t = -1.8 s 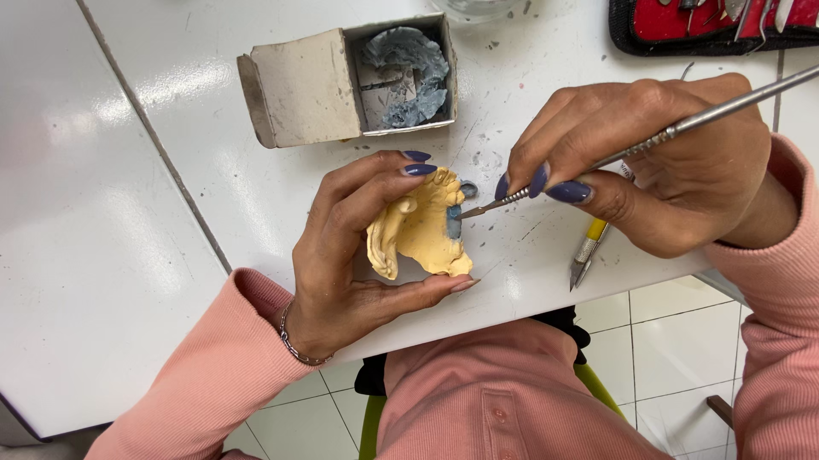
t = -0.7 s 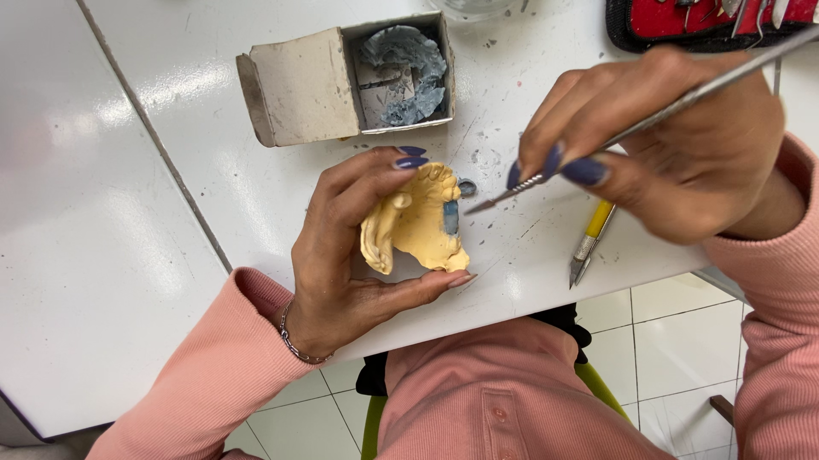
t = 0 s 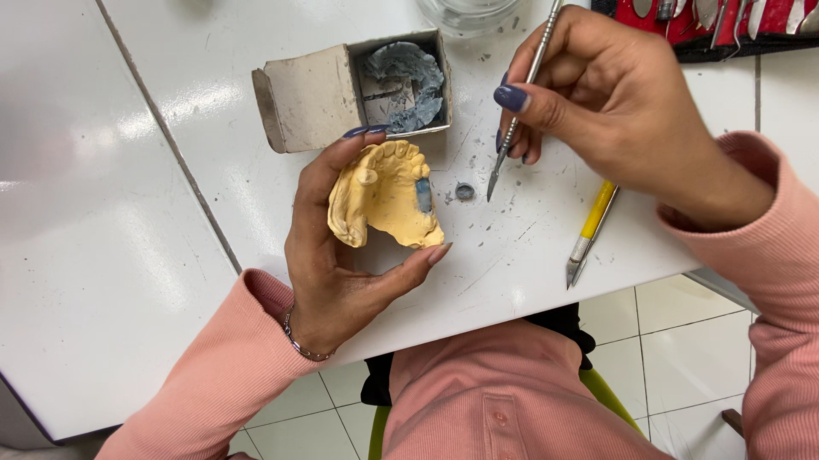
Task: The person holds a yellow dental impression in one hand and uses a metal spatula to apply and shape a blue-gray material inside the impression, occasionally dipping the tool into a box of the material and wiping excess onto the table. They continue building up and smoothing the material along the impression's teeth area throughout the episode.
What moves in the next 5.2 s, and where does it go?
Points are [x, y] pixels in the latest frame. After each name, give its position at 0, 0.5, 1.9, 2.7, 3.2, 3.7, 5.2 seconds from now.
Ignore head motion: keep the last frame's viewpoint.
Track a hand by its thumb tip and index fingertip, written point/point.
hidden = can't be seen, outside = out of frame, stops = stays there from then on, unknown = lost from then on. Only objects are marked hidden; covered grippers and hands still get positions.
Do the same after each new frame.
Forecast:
yellow dental cast: [386, 194] [390, 200] [410, 213] [435, 261] [436, 266] [423, 246] [416, 236]
metal wax spatula: [527, 89] [523, 88] [521, 93] [528, 83] [521, 85] [590, 54] hidden
left hand: [441, 250]/[357, 153] [445, 258]/[362, 154] [457, 273]/[396, 169] [468, 313]/[441, 231] [469, 329]/[446, 235] [467, 303]/[425, 205] [458, 285]/[414, 191]
right hand: [516, 101]/[513, 84] [502, 114]/[507, 99] [500, 116]/[508, 104] [507, 121]/[511, 110] [497, 115]/[509, 100] [656, 26]/[641, 39] [648, 9]/[620, 35]

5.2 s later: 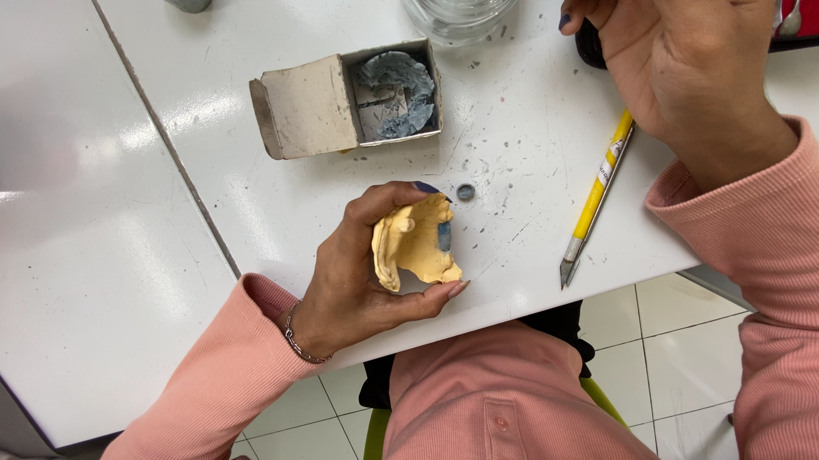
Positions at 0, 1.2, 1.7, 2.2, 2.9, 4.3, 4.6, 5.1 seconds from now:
yellow dental cast: [415, 240] [411, 247] [410, 246] [419, 254] [423, 260] [420, 267] stops
metal wax spatula: hidden [501, 87] [503, 88] [500, 84] [505, 86] [509, 83] [502, 87] [482, 93]
left hand: [457, 289]/[411, 196] [461, 294]/[411, 197] [462, 290]/[410, 197] [462, 294]/[426, 207] [468, 301]/[432, 216] [464, 307]/[429, 226] [467, 312]/[435, 231] [463, 313]/[434, 230]
right hand: [637, 15]/[612, 41] [497, 88]/[495, 77] [496, 97]/[500, 85] [492, 93]/[490, 79] [500, 92]/[494, 78] [503, 101]/[502, 93] [497, 101]/[493, 93] [475, 106]/[467, 96]

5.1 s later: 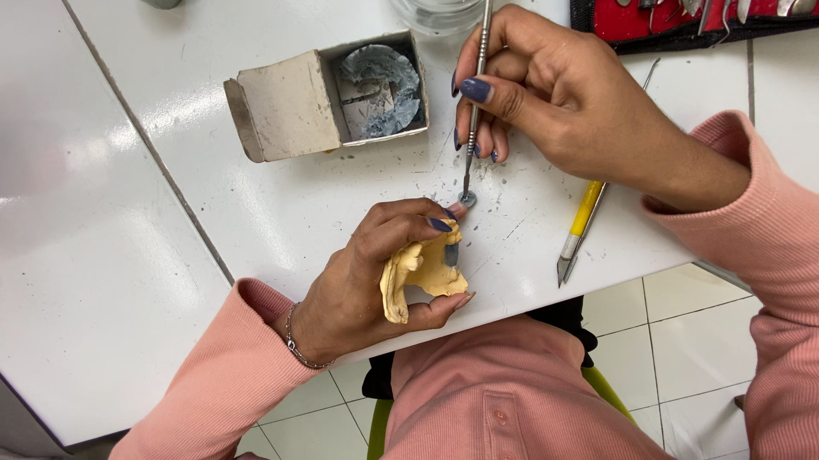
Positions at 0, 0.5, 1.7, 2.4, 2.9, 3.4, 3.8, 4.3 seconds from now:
yellow dental cast: [421, 266] [419, 262] [405, 239] [407, 238] [379, 203] [403, 226] stops
metal wax spatula: [480, 79] [478, 80] hidden hidden [534, 75] [630, 160] [637, 169] [638, 173]
open cardboard box of wax: [329, 96] [329, 96] [329, 96] [329, 96] [329, 96] [340, 111] stops
left hand: [464, 305]/[432, 223] [462, 298]/[427, 221] [451, 276]/[395, 195] [453, 276]/[402, 194] [434, 267]/[364, 149] [431, 300]/[411, 165] stops

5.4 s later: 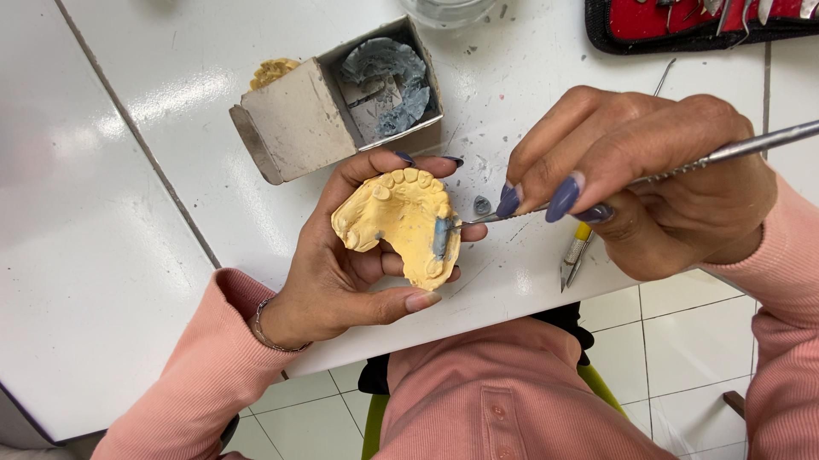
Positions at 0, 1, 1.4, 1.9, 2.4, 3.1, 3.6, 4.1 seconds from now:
yellow dental cast: [399, 221] [410, 230] [402, 209] [401, 203] [405, 213] [418, 224] [422, 215] [420, 215]
metal wax spatula: [646, 176] [649, 117] [602, 167] [534, 115] [527, 123] stops
yellow-handled craft knife: [582, 231] [582, 231] [582, 231] [582, 231] [584, 195] [702, 112] [631, 146] [618, 140]
left hand: [426, 295]/[410, 160] [448, 296]/[411, 190] [441, 272]/[399, 168] [439, 267]/[400, 153] [434, 285]/[403, 160] [458, 295]/[420, 144] [452, 275]/[429, 161] [453, 274]/[417, 167]
right hand: [581, 195]/[574, 203] [646, 143]/[630, 97] [545, 197]/[550, 157] [549, 135]/[527, 107] [595, 217]/[556, 191] [700, 124]/outside [609, 184]/[588, 166] [550, 191]/[545, 156]

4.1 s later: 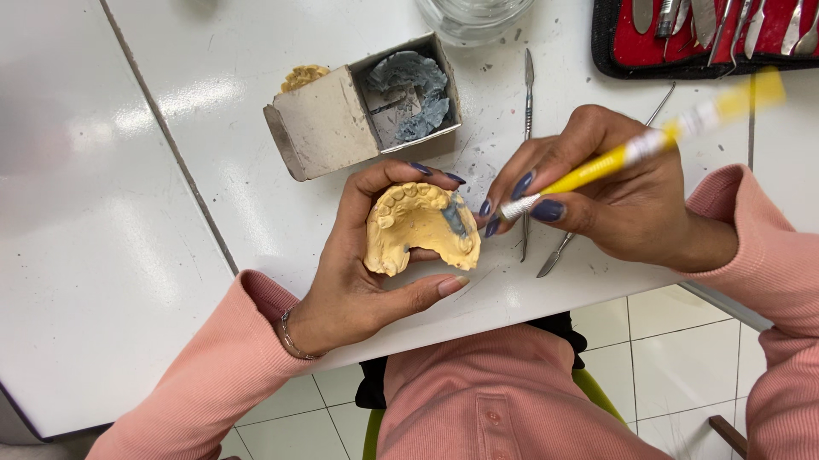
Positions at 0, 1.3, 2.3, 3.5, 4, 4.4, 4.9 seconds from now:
yellow dental cast: [421, 225] [426, 240] [430, 242] [424, 248] [426, 250] [430, 251] [433, 250]
yellow-handled craft knife: [614, 160] [629, 196] [627, 191] [628, 190] [628, 192] [633, 183] [632, 184]
left hand: [451, 284]/[420, 178] [455, 292]/[422, 202] [462, 293]/[427, 205] [461, 292]/[421, 210] [463, 293]/[422, 212] [466, 295]/[428, 215] [469, 295]/[432, 217]
right hand: [548, 206]/[544, 173] [532, 236]/[527, 214] [539, 234]/[531, 211] [530, 240]/[524, 220] [528, 245]/[522, 226] [538, 236]/[532, 215] [536, 234]/[531, 212]

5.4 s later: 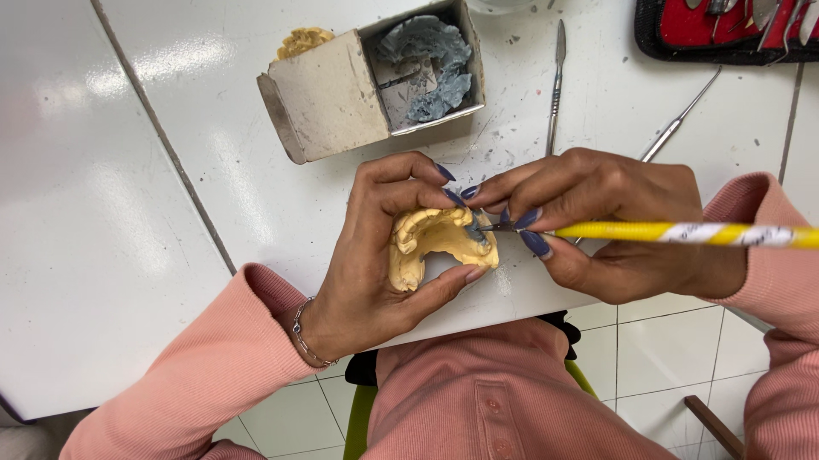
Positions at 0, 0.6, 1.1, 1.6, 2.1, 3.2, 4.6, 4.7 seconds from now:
yellow-handled craft knife: [653, 233] [652, 252] [652, 265] [652, 262] [653, 234] [653, 236] [650, 240] [651, 245]
right hand: [542, 240]/[548, 218] [532, 249]/[534, 222] [534, 253]/[536, 249] [540, 255]/[537, 251] [549, 236]/[559, 217] [544, 238]/[551, 220] [542, 247]/[547, 230] [539, 248]/[545, 232]

